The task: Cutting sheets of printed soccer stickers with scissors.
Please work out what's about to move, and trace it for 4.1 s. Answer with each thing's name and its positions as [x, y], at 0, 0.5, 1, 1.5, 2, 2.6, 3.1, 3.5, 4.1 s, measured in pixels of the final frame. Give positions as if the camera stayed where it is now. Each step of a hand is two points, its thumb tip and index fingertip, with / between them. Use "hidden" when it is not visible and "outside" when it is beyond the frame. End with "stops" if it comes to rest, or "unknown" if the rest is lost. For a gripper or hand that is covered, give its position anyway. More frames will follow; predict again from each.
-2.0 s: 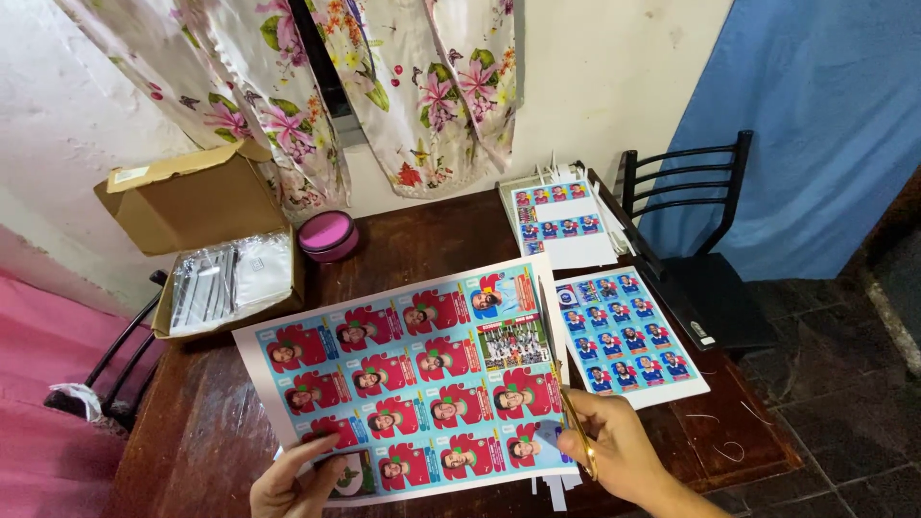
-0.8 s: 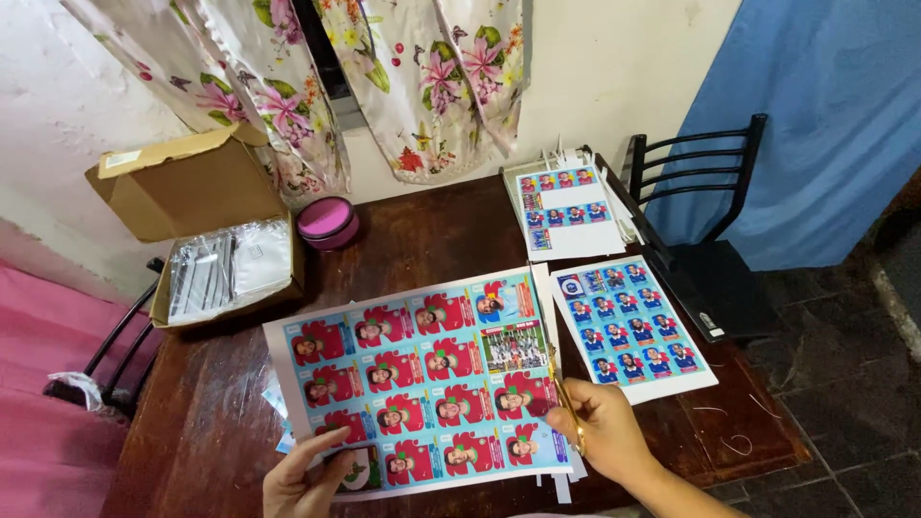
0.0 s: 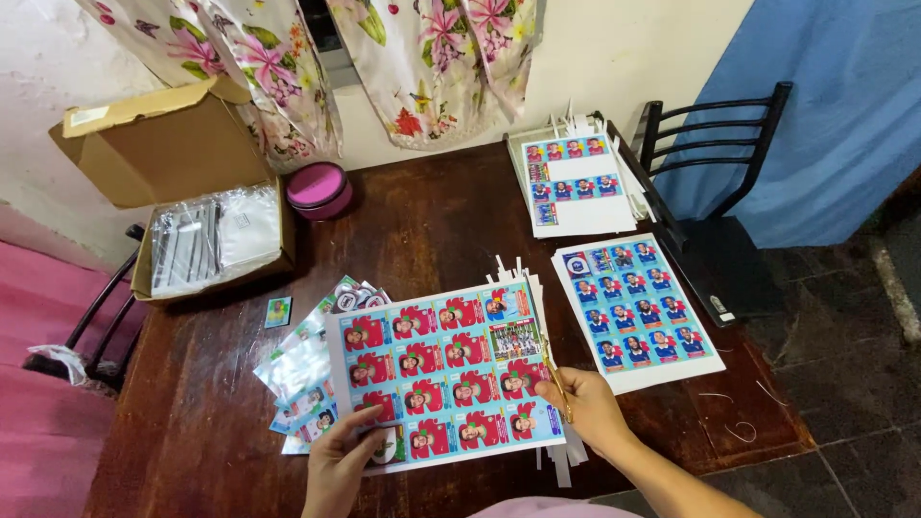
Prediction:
sheet of red-shirt soccer stickers: [442, 374] [425, 389] [430, 347] [424, 295] [351, 254] [349, 256] [353, 258] [353, 257] [345, 252]
gold-handled scissors: [554, 367] [558, 331] [514, 273] [575, 271] [548, 412] [550, 430] [552, 434] [554, 431] [555, 425]
left hand: [380, 436]/[378, 411] [363, 448]/[363, 423] [312, 351]/[325, 339] [375, 383]/[374, 350] [326, 362]/[311, 325] [326, 376]/[308, 339] stops
right hand: [537, 386]/[536, 395] [546, 369]/[559, 379] [512, 335]/[528, 327] [545, 332]/[548, 328] [550, 493]/[551, 478] outside/[552, 495] outside/[554, 498] outside/[558, 500] [544, 500]/[559, 505]

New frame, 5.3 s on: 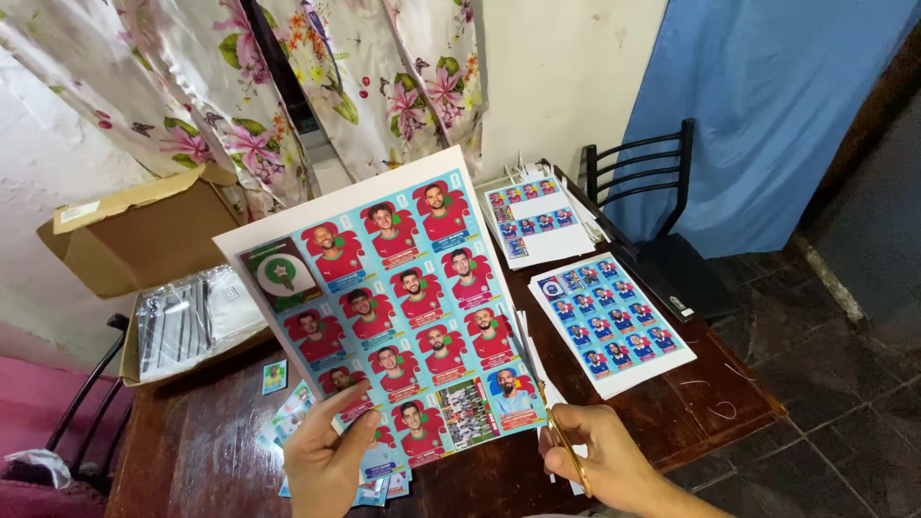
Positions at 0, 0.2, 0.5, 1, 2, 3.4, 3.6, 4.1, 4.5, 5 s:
sheet of red-shirt soccer stickers: [394, 324] [392, 325] [386, 323] [388, 323] [422, 368] [444, 390] [442, 391] [444, 390] [444, 390] [458, 399]
gold-handled scissors: [548, 411] [548, 414] [548, 412] [548, 411] [549, 402] [552, 383] [550, 383] [553, 382] [547, 376] [539, 365]
left hand: [374, 417]/[362, 386] [375, 420]/[361, 390] [374, 420]/[361, 391] [374, 421]/[360, 391] [392, 454]/[384, 425] [408, 477]/[403, 447] [409, 480]/[403, 449] [409, 479]/[404, 449] [408, 477]/[404, 447] [426, 472]/[422, 442]
right hand: [545, 459]/[553, 457] [543, 464]/[555, 459] [536, 462]/[555, 460] [536, 457]/[555, 460] [541, 447]/[536, 430] [549, 422]/[533, 410] [545, 423]/[534, 410] [534, 418]/[547, 420] [532, 411]/[547, 416] [522, 386]/[529, 393]

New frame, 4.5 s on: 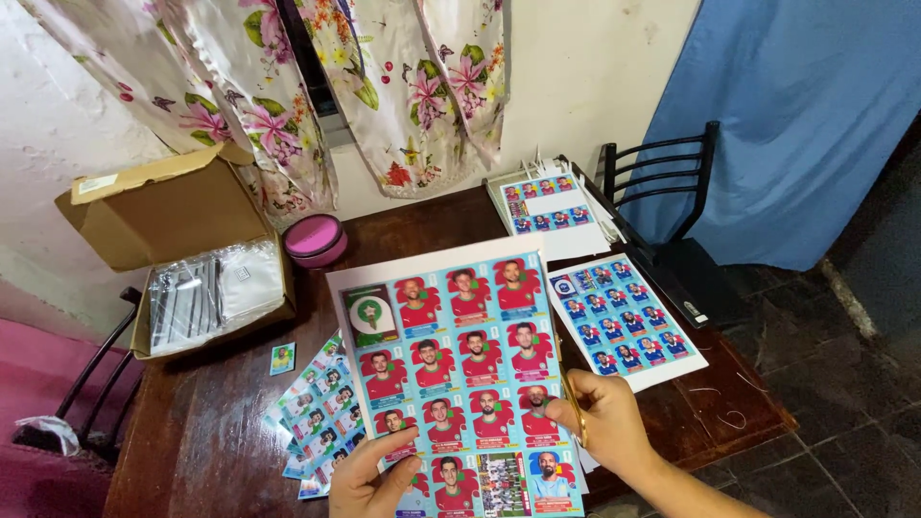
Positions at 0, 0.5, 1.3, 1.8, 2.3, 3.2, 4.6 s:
sheet of red-shirt soccer stickers: [455, 380] [468, 389] [424, 368] [383, 341] [371, 318] [381, 324] [382, 316]
gold-handled scissors: [563, 374] [553, 362] [510, 267] [562, 260] [555, 392] [560, 399] [564, 398]
left hand: [415, 463]/[412, 433] [431, 459]/[429, 429] [324, 415]/[333, 407] [342, 429]/[328, 403] [314, 406]/[293, 374] [327, 408]/[310, 376] [325, 409]/[309, 376]
right hand: [545, 407]/[559, 414] [535, 381]/[541, 389] [512, 319]/[527, 311] [539, 327]/[543, 325] [568, 461]/[559, 449] [589, 482]/[571, 464] [572, 471]/[582, 473]

